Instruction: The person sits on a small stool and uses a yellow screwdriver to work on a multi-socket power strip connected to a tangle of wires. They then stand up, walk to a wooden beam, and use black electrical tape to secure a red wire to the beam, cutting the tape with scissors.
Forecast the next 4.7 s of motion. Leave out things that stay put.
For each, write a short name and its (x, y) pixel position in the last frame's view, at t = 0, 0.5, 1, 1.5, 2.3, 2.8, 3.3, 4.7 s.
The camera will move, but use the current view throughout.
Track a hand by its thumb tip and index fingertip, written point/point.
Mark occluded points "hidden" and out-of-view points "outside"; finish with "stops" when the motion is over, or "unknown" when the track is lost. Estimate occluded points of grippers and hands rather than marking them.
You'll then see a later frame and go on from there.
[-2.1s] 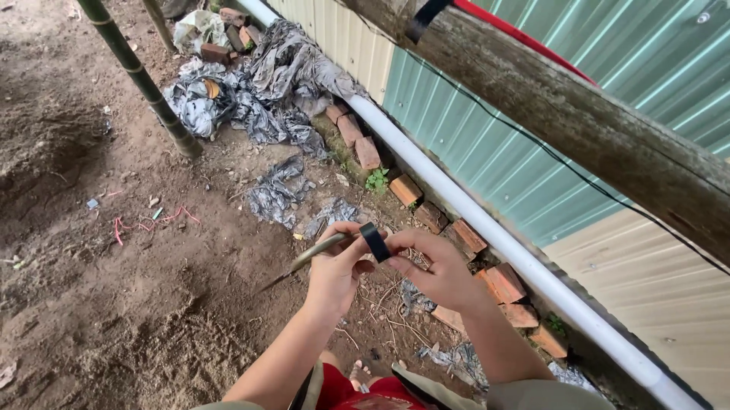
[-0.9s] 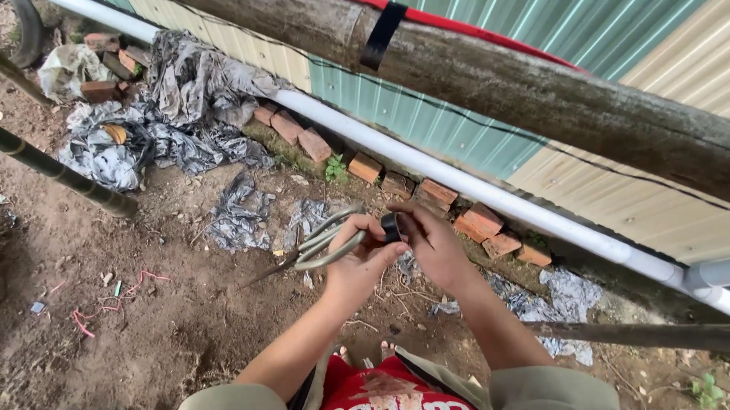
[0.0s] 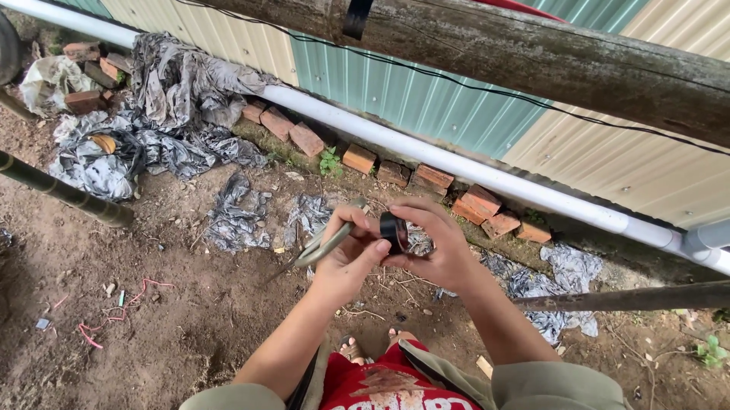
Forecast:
roll of black electrical tape: (392, 233) (387, 244) (359, 239) (354, 236) (360, 236) (369, 242) (373, 241) (358, 237)
scissors with grey-green handles: (303, 257) (296, 260) (280, 248) (298, 247) (248, 275) (252, 313) (257, 313) (247, 266)
left hand: (386, 243)/(364, 229) (378, 262)/(356, 246) (342, 240)/(321, 233) (331, 226)/(338, 225) (362, 255)/(332, 261) (380, 266)/(370, 283) (366, 267)/(345, 283) (355, 256)/(328, 278)
right hand: (382, 258)/(390, 208) (397, 244)/(397, 222) (375, 251)/(373, 217) (347, 264)/(353, 208) (379, 246)/(362, 215) (373, 259)/(364, 213) (376, 257)/(379, 198) (363, 254)/(360, 206)

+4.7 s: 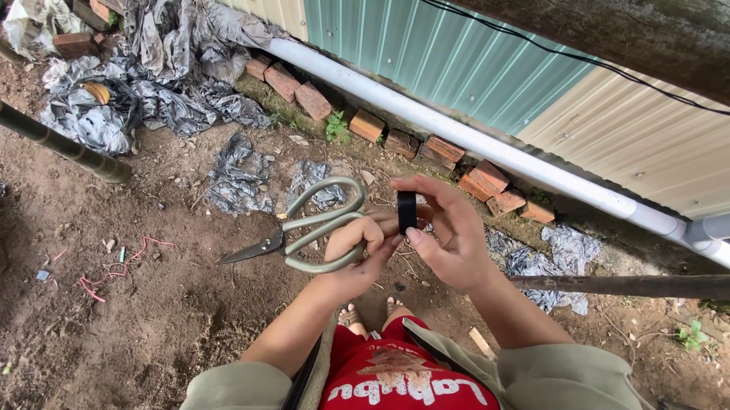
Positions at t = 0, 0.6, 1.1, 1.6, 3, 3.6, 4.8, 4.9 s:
roll of black electrical tape: (407, 212) (401, 210) (396, 214) (387, 228) (383, 230) (396, 237) (421, 221) (423, 224)
scissors with grey-green handles: (285, 237) (283, 238) (282, 242) (283, 242) (280, 273) (272, 282) (299, 278) (302, 295)
left hand: (401, 233)/(373, 254) (392, 231)/(364, 248) (390, 237)/(364, 253) (379, 241)/(355, 251) (374, 248)/(362, 253) (392, 255)/(369, 275) (407, 250)/(406, 245) (401, 255)/(426, 239)
right hand: (410, 230)/(413, 178) (403, 234)/(395, 177) (393, 236)/(393, 180) (379, 252)/(376, 198) (381, 248)/(375, 195) (395, 253)/(391, 201) (427, 235)/(424, 179) (432, 240)/(430, 179)

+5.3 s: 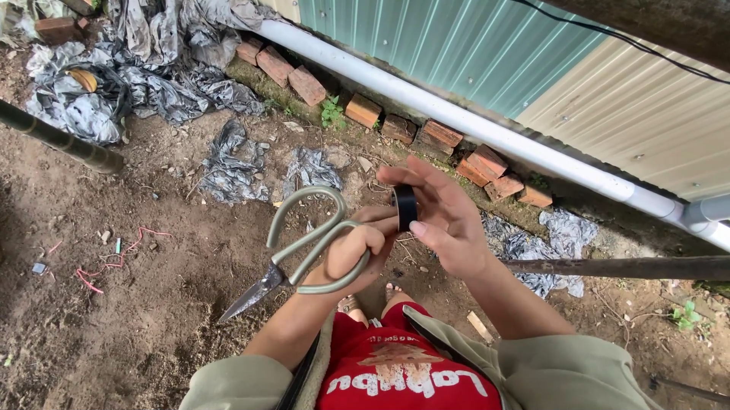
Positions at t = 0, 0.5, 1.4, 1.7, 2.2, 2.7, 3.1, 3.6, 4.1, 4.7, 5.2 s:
roll of black electrical tape: (405, 207) (349, 234) (349, 249) (359, 256) (376, 274) (401, 297) (412, 306) (438, 305) (468, 276) (469, 243) (468, 227)
scissors with grey-green handles: (285, 270) (261, 254) (252, 274) (264, 279) (283, 283) (309, 271) (321, 258) (350, 256) (389, 221) (390, 192) (387, 198)
left hand: (392, 233)/(384, 238) (326, 211)/(317, 217) (338, 217)/(333, 227) (347, 221)/(343, 233) (363, 232)/(359, 238) (402, 246)/(402, 242) (414, 262)/(420, 256) (442, 268)/(451, 262) (472, 238)/(483, 233) (477, 203)/(487, 203) (469, 182)/(463, 187)
right hand: (413, 223)/(410, 156) (368, 240)/(352, 220) (356, 258)/(359, 269) (371, 262)/(372, 274) (399, 269)/(394, 254) (416, 292)/(417, 294) (427, 303)/(435, 302) (459, 301)/(456, 296) (494, 263)/(487, 265) (492, 223)/(504, 226) (486, 204)/(495, 209)

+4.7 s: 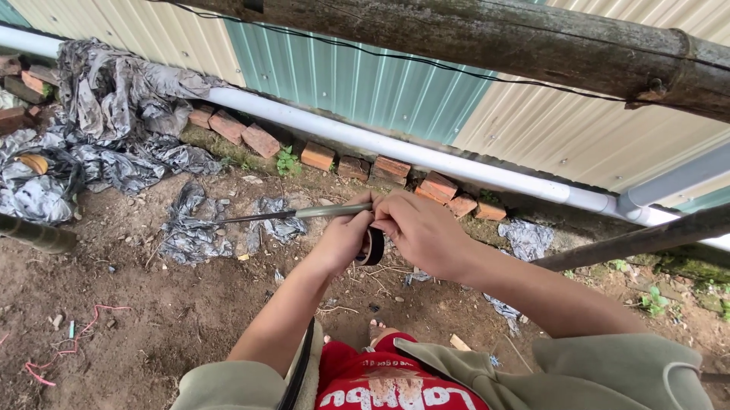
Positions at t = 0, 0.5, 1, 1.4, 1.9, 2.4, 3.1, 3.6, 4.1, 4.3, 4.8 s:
roll of black electrical tape: (370, 246) (362, 231) (341, 220) (348, 215) (395, 210) (439, 216) (486, 238) (568, 230) (507, 225) (475, 227) (426, 224)
scissors with grey-green handles: (299, 213) (295, 219) (276, 217) (286, 204) (340, 173) (391, 167) (462, 185) (443, 181) (396, 219) (385, 251) (329, 252)
left hand: (378, 211)/(387, 211) (364, 194)/(362, 199) (349, 190)/(347, 186) (357, 186)/(356, 184) (410, 190)/(404, 195) (463, 194)/(462, 204) (492, 227)/(498, 227) (493, 223)/(484, 209) (517, 233)/(488, 212) (491, 231)/(475, 215) (421, 214)/(414, 210)
right hand: (376, 223)/(386, 224) (362, 206)/(368, 208) (344, 214)/(340, 203) (349, 211)/(346, 205) (410, 191)/(417, 196) (466, 190)/(468, 194) (531, 215)/(532, 222) (579, 221)/(572, 231) (513, 219)/(510, 231) (490, 219)/(486, 230) (440, 225)/(438, 212)

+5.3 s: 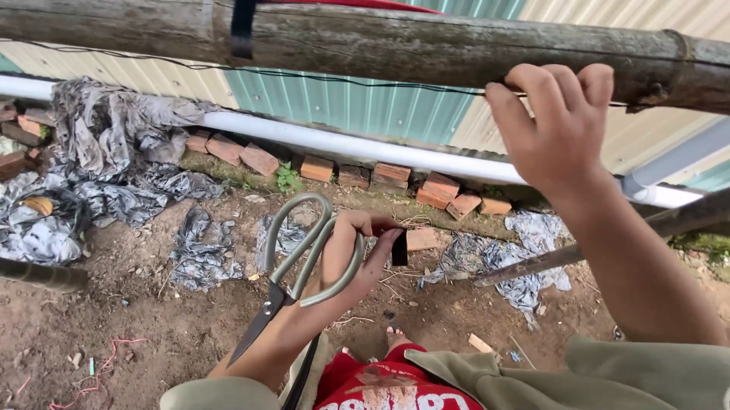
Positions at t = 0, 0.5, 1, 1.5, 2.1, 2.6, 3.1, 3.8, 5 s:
roll of black electrical tape: (398, 247) (432, 171) (493, 109) (497, 91) (507, 91) (487, 96) (485, 96) (487, 109) (488, 94)
scissors with grey-green handles: (281, 290) (281, 213) (320, 122) (346, 110) (367, 121) (322, 31) outside outside (379, 182)
thin black wire: (439, 89) (449, 72) (457, 80) (447, 80) (451, 78) (464, 81) (465, 79) (481, 72) (505, 52)
left hand: (393, 235)/(369, 231) (427, 150)/(393, 139) (503, 65)/(467, 45) (503, 26)/(477, 11) (511, 27)/(487, 7) (496, 31)/outside (486, 33)/outside (487, 23)/outside (490, 267)/(456, 293)
right hand: (495, 73)/(509, 88) (515, 40)/(519, 41) (517, 52)/(509, 54) (519, 54)/(516, 54) (522, 50)/(513, 53) (486, 126)/(509, 99) (482, 119)/(498, 131) (478, 125)/(484, 137) (417, 187)/(410, 191)

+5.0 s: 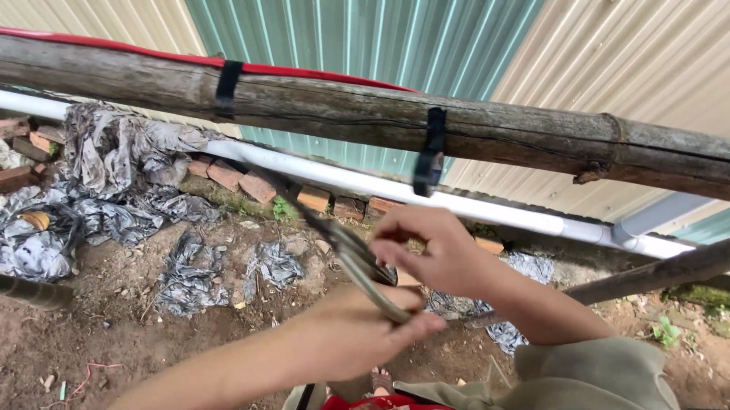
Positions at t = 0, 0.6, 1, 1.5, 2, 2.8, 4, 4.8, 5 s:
roll of black electrical tape: (428, 173) (428, 173) (428, 173) (428, 173) (445, 172) (443, 171) (440, 170) (445, 176) (443, 190)
scissors with grey-green handles: (340, 241) (441, 273) (542, 251) (604, 218) (585, 207) (571, 197) (551, 190) (547, 189) (550, 195)
left hand: (437, 330)/(403, 354) (465, 357)/(442, 368) (574, 362)/(529, 344) (448, 202)/(407, 168) (458, 196)/(436, 165) (455, 200)/(436, 166) (447, 199)/(432, 172) (448, 204)/(436, 174) (451, 218)/(440, 189)
right hand: (375, 247)/(370, 249) (455, 286)/(421, 271) (524, 268)/(507, 245) (586, 237)/(605, 232) (580, 237)/(608, 231) (567, 236)/(595, 219) (540, 227)/(584, 220) (538, 229)/(582, 219) (552, 226)/(572, 231)

